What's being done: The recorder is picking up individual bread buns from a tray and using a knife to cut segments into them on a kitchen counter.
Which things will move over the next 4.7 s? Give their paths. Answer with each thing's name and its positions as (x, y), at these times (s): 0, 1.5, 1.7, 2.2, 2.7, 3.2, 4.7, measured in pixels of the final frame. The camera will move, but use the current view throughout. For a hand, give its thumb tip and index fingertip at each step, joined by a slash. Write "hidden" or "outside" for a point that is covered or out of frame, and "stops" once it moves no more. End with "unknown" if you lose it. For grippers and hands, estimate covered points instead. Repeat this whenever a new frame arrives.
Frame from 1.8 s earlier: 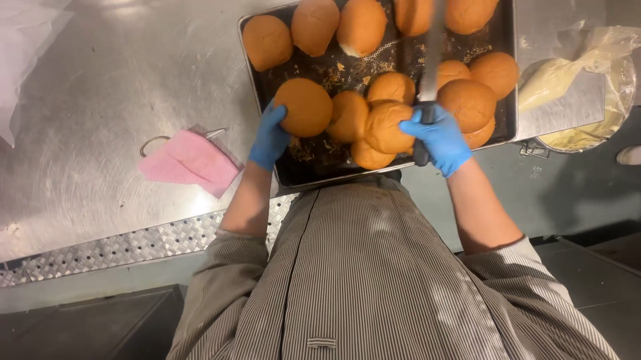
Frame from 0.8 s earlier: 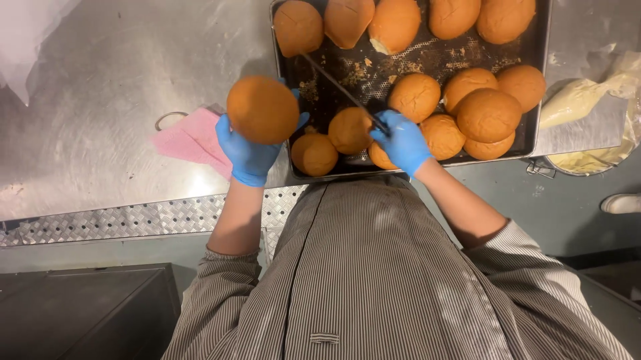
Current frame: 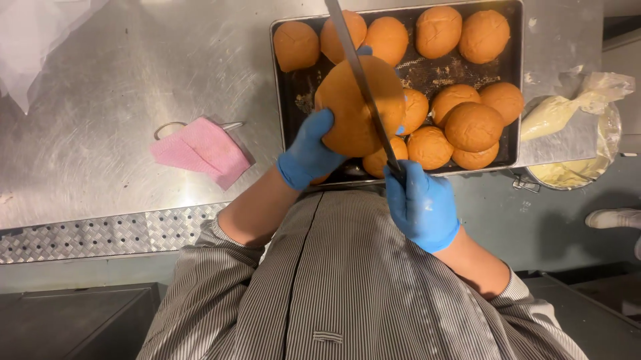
long serrated knife with black handle: (369, 100) (369, 107) (366, 109) (372, 101) (355, 104) (393, 101) (374, 128)
round golden bread bun: (359, 105) (343, 96) (350, 103) (373, 114) (356, 109) (344, 85) (345, 75)
left hand: (320, 109)/(357, 75) (287, 82)/(337, 62) (301, 97)/(348, 62) (324, 103)/(367, 82) (292, 96)/(352, 68) (291, 74)/(340, 46) (319, 81)/(313, 56)
right hand: (389, 178)/(393, 166) (405, 198)/(405, 195) (403, 197)/(401, 191) (400, 187)/(408, 183) (392, 182)/(399, 173) (414, 188)/(415, 182) (391, 169)/(399, 166)

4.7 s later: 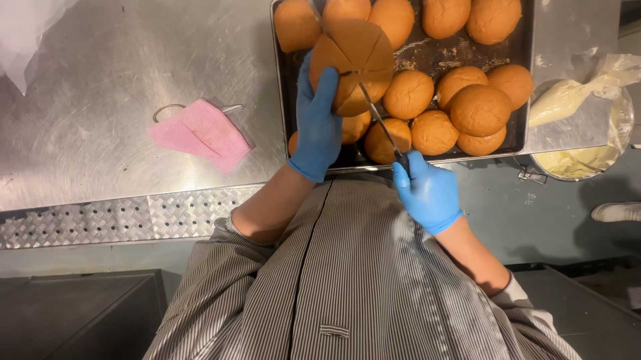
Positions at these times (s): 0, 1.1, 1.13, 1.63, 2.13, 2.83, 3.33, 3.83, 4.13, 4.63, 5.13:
long serrated knife with black handle: (381, 122) (454, 100) (455, 98) (449, 53) (484, 46) outside (495, 69) (453, 67) (413, 72) (428, 74) (413, 100)
round golden bread bun: (352, 67) (294, 78) stops
round golden bread bun: (353, 125) (344, 130) (344, 131) (395, 101) (389, 100) (402, 115) (426, 48) (447, 76) (420, 87) (436, 94) (432, 93)
left hand: (325, 74)/(319, 47) (349, 157)/(353, 108) (349, 156)/(353, 109) (396, 124)/(394, 70) (370, 146)/(363, 112) unknown
right hand: (397, 164)/(405, 162) (447, 174)/(444, 182) (447, 175)/(444, 182) (406, 120)/(417, 108) (397, 108)/(418, 113) (419, 118)/(436, 108) (477, 162)/(489, 142) (449, 177)/(461, 171) (429, 192)/(440, 186) (432, 190)/(444, 189) (441, 201)/(446, 202)

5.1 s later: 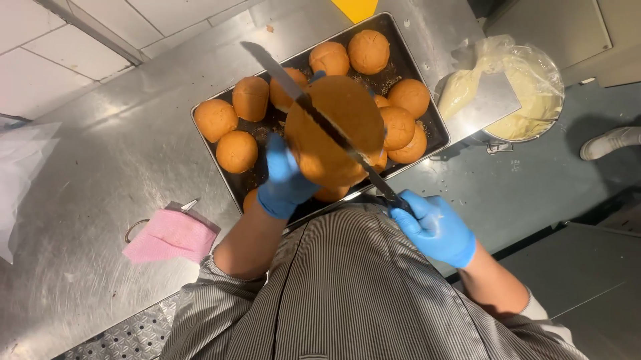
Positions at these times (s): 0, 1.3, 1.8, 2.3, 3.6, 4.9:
long serrated knife with black handle: (335, 134) (356, 150) (343, 128) (363, 129) (336, 126) (479, 172)
round golden bread bun: (335, 131) (327, 117) (339, 129) (320, 123) (332, 125) hidden
left hand: (270, 131)/(329, 101) (284, 109)/(325, 84) (292, 122)/(326, 94) (271, 109)/(312, 75) (284, 126)/(320, 93) (332, 141)/(315, 102)
right hand: (392, 209)/(399, 209) (392, 218)/(399, 214) (385, 209)/(395, 207) (401, 214)/(401, 208) (376, 213)/(383, 210) (466, 205)/(476, 197)

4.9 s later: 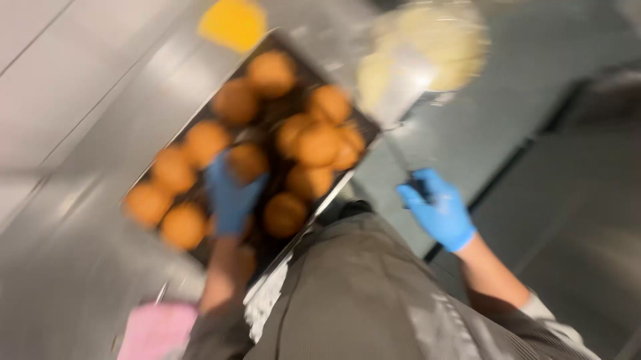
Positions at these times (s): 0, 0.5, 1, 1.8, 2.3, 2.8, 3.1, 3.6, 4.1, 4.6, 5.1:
long serrated knife with black handle: (399, 160) (354, 127) (345, 103) (274, 143) (278, 154) (282, 148) (277, 167) (298, 158) (304, 149) (283, 163) (285, 162)
round golden bread bun: (246, 163) (324, 213) (307, 197) (268, 161) (279, 170) (292, 171) (278, 185) (280, 172) (304, 170) (287, 179) (259, 178)
left hand: (267, 180)/(235, 152) (326, 256)/(312, 193) unknown
right hand: (400, 192)/(406, 182) (348, 195)/(353, 197) (349, 195)/(349, 185) (364, 216)/(356, 203) (361, 213)/(361, 204) (358, 216)/(354, 207) (366, 219)/(364, 211) (370, 222)/(366, 211) (364, 218)/(364, 209) (365, 215)/(364, 205) (360, 227)/(351, 218)

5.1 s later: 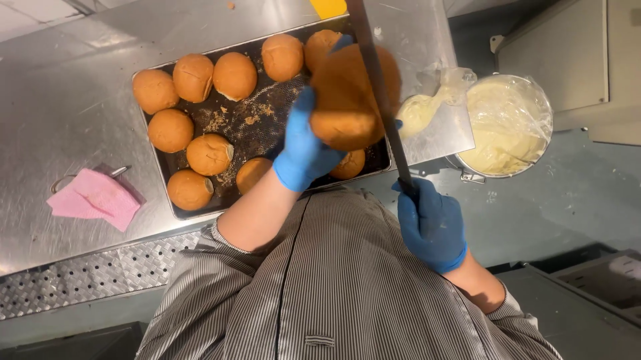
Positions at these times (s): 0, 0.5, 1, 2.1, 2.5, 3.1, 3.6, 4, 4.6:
long serrated knife with black handle: (382, 100) (376, 103) (341, 110) (368, 86) (355, 88) (374, 97) (303, 108) (296, 128) (293, 131)
round golden bread bun: (355, 97) (372, 105) (329, 93) (234, 118) (241, 113) (225, 132) stops
round golden bread bun: (308, 138) (308, 138) (308, 138) (308, 138) (313, 134) (317, 133) (254, 126) (270, 125) (257, 121)
left hand: (307, 88)/(347, 76) (330, 106)/(351, 110) (294, 95)/(334, 91) (257, 137)/(239, 111) (259, 140)/(251, 107) (306, 178)/(293, 134) (219, 144)/(266, 104) (236, 143)/(285, 110) (240, 144)/(275, 114)
right hand: (405, 196)/(402, 183) (392, 191)/(392, 182) (379, 197)/(381, 189) (356, 138)/(363, 129) (329, 138)/(339, 127) (348, 132)/(355, 132) (342, 176)/(338, 167) (341, 191)/(344, 182) (348, 196)/(352, 191)

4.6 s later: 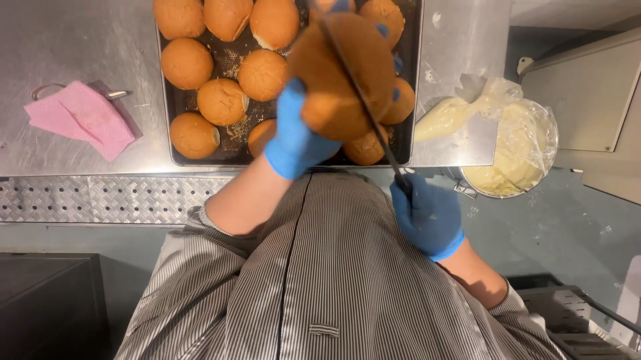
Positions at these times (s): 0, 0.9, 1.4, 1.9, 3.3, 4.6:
long serrated knife with black handle: (361, 98) (363, 103) (388, 97) (385, 98) (392, 87) (375, 94)
round golden bread bun: (342, 76) (365, 98) (365, 91) (368, 98) (374, 80) (370, 76)
left hand: (309, 94)/(352, 73) (295, 84)/(363, 68) (316, 75)/(367, 59) (329, 100)/(357, 95) (330, 70)/(371, 54) (359, 108)/(348, 75)
right hand: (396, 185)/(401, 181) (401, 186)/(404, 180) (407, 188)/(412, 184) (405, 187)/(412, 187) (403, 182)/(404, 173) (383, 162)/(389, 160)

